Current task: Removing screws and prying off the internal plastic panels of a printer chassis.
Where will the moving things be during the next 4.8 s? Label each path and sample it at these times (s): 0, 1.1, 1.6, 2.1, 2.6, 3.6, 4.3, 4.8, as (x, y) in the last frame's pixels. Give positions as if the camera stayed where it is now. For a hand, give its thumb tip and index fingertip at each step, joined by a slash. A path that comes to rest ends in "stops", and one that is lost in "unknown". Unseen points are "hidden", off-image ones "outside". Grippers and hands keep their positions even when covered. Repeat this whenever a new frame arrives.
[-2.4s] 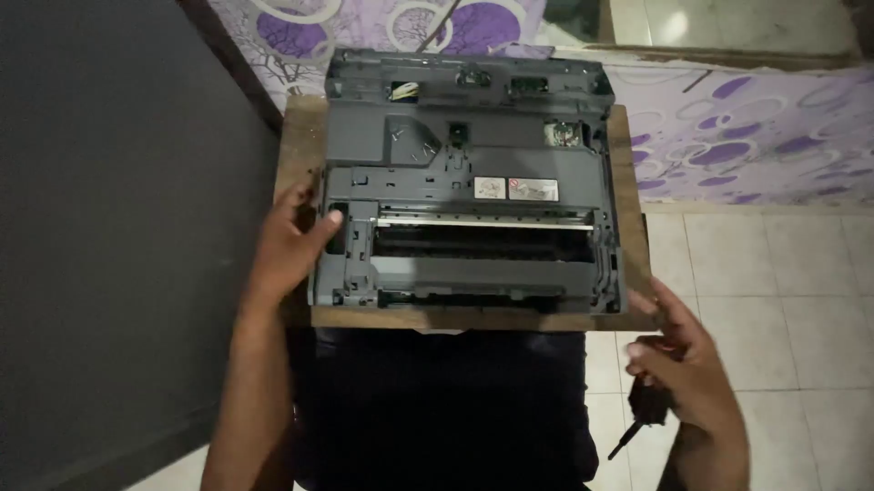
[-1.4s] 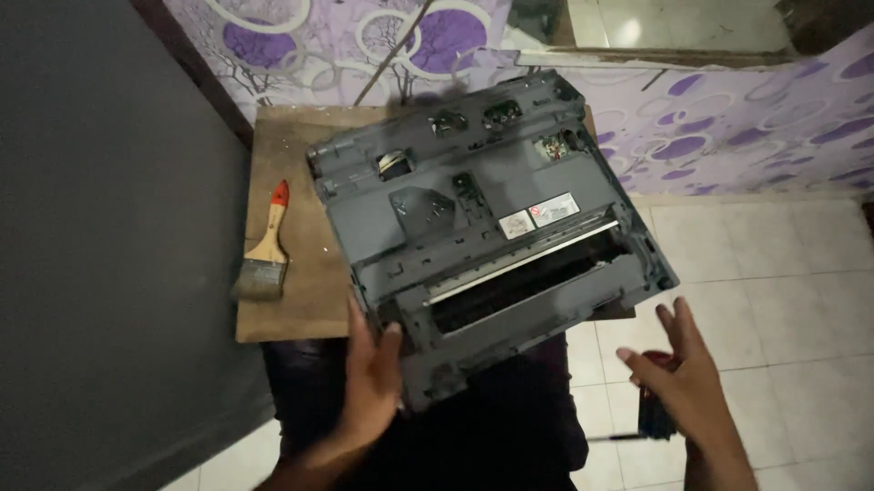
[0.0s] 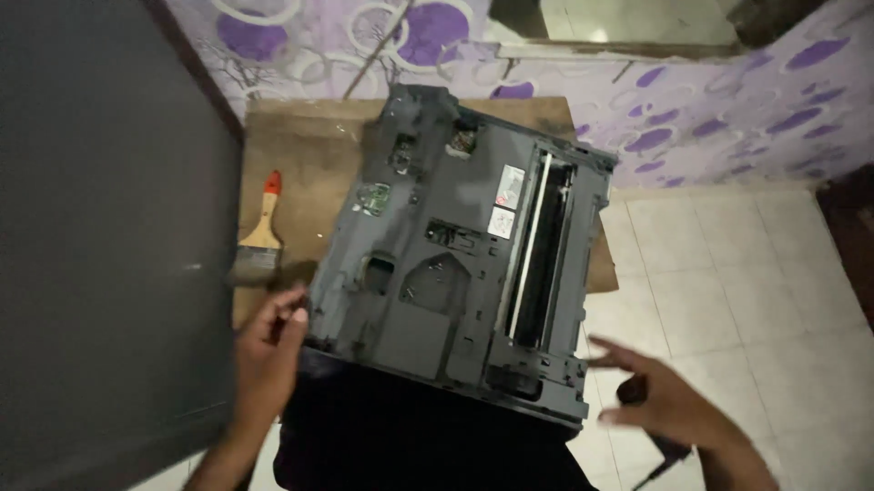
gray printer chassis: (457, 252) (460, 255) (440, 230) (415, 204) (419, 206) (417, 186) (423, 168) (423, 168)
black and red screwdriver: (662, 434) (636, 370) (646, 246) (606, 202) (582, 346) (610, 275) (676, 246) (647, 254)
left hand: (299, 314)/(303, 292) (408, 351)/(402, 344) (486, 414)/(487, 380) (286, 269)/(252, 229) (271, 279)/(252, 245) (306, 306)/(266, 278) (314, 264)/(252, 209) (542, 288)/(547, 251)
right hand: (597, 418)/(590, 336) (631, 304)/(621, 309) (613, 206)/(618, 216) (565, 162)/(561, 160) (535, 347)/(542, 294) (567, 271)/(549, 237) (760, 214)/(741, 164) (781, 240)/(749, 196)

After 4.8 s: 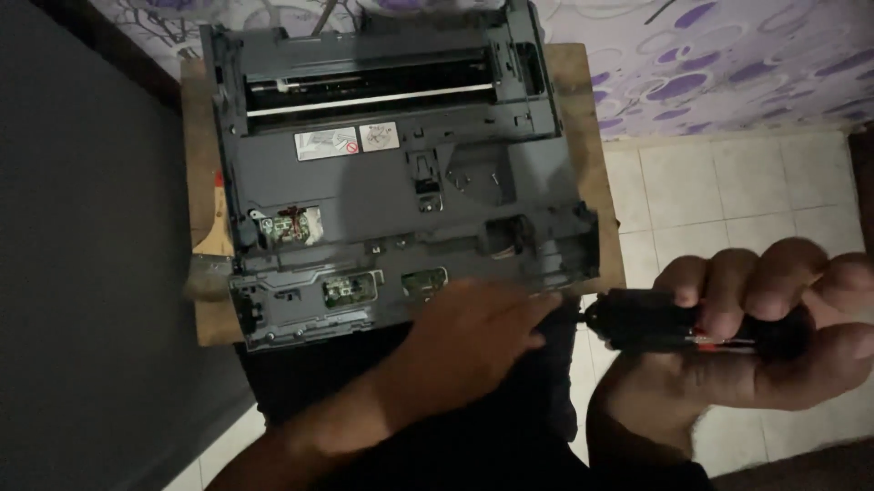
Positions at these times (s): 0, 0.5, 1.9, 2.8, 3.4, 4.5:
black and red screwdriver: (679, 323) (658, 258) (730, 245) (725, 275) (738, 281) (749, 257)
left hand: (544, 338)/(554, 299) (534, 288)/(544, 278) (636, 278)/(609, 265) (639, 278)/(618, 264) (640, 288)/(622, 262) (638, 269)/(627, 259)
right hand: (865, 339)/(835, 280) (733, 268)/(696, 217) (776, 292)/(795, 210) (759, 311)/(822, 232) (754, 293)/(804, 245) (757, 232)/(829, 205)

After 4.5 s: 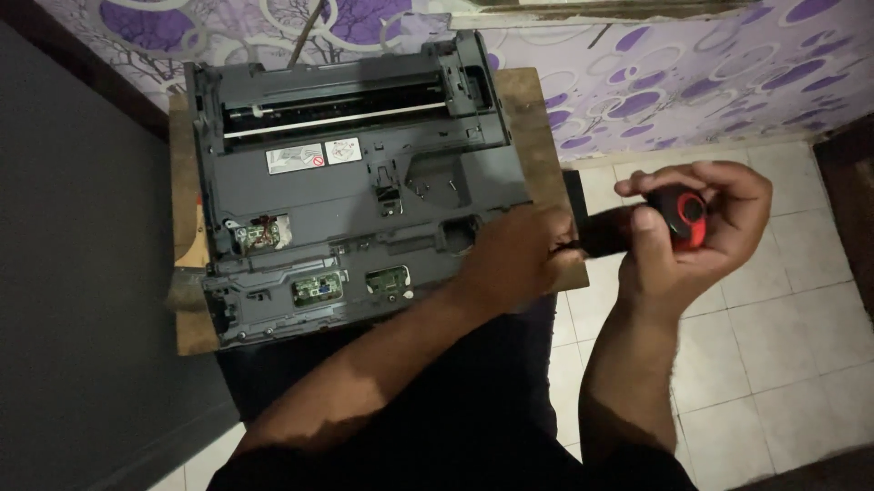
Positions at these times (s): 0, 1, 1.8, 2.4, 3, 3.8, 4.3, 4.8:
black and red screwdriver: (642, 225) (604, 240) (638, 219) (641, 238) (664, 198) (449, 238) (382, 261) (370, 268)
left hand: (577, 256)/(568, 248) (593, 269)/(560, 254) (569, 256)/(559, 258) (567, 253)/(533, 276) (484, 210)/(472, 213) (412, 285)/(431, 256) (395, 296)/(393, 297) (401, 298)/(408, 294)
right hand: (642, 202)/(698, 175) (595, 218)/(672, 178) (620, 207)/(664, 146) (619, 240)/(647, 187) (697, 181)/(720, 137) (437, 238)/(462, 194) (373, 260)/(395, 205) (362, 289)/(390, 226)

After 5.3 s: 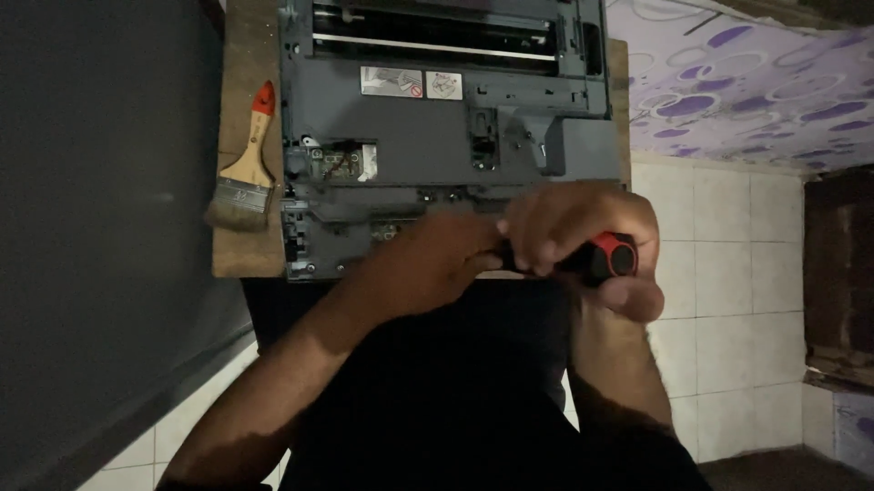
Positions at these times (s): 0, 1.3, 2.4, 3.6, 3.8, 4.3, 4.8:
black and red screwdriver: (571, 256) (581, 262) (572, 259) (576, 263) (572, 270) (612, 232) (595, 233)
left hand: (501, 266)/(511, 264) (523, 271)/(498, 267) (506, 270)/(500, 244) (501, 270)/(497, 263) (501, 265)/(483, 253) (505, 264)/(493, 244) (505, 269)/(507, 252)
right hand: (606, 286)/(550, 258) (599, 266)/(603, 203) (550, 308)/(555, 199) (533, 280)/(555, 217) (500, 287)/(572, 211) (573, 290)/(619, 167) (556, 250)/(568, 201)

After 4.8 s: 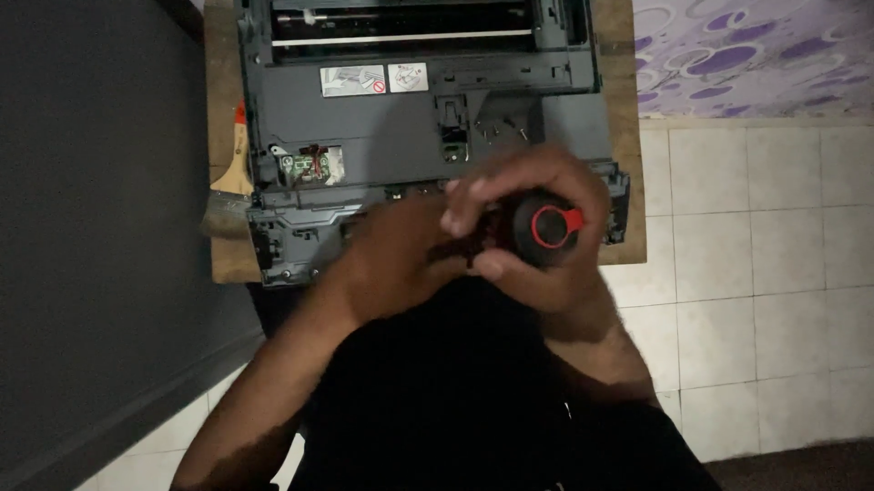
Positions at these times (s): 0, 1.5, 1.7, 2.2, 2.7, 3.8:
black and red screwdriver: (512, 232) (532, 224) (584, 188) (653, 53) (582, 115) (263, 260)
left hand: (473, 265)/(475, 247) (455, 251)/(457, 260) (462, 214)/(467, 219) (515, 129)/(522, 126) (447, 200)/(463, 154) (334, 276)/(331, 275)
right hand: (469, 253)/(483, 199) (574, 244)/(566, 179) (650, 198)/(646, 128) outside (641, 62)/(664, 9) (249, 243)/(244, 209)

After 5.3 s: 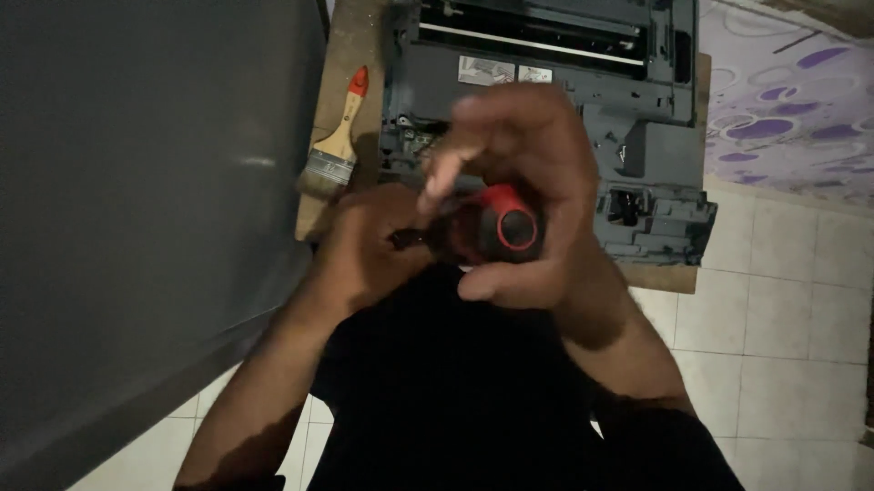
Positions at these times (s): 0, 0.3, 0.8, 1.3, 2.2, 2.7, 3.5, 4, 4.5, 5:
black and red screwdriver: (475, 228) (489, 197) (487, 199) (491, 212) (508, 184) (520, 189) outside outside (496, 168) (435, 172)
left hand: (432, 241)/(425, 237) (443, 240)/(445, 243) (427, 239)/(425, 242) (427, 245)/(425, 232) (462, 233)/(432, 221) (441, 264)/(444, 215) (602, 149)/(603, 149) (604, 164)/(616, 148) (436, 224)/(404, 238) (396, 227)/(376, 247)
right hand: (450, 282)/(469, 119) (451, 227)/(440, 131) (433, 258)/(463, 142) (435, 275)/(480, 115) (461, 189)/(511, 128) (523, 164)/(531, 136) outside outside (437, 166)/(462, 128) (376, 178)/(402, 142)

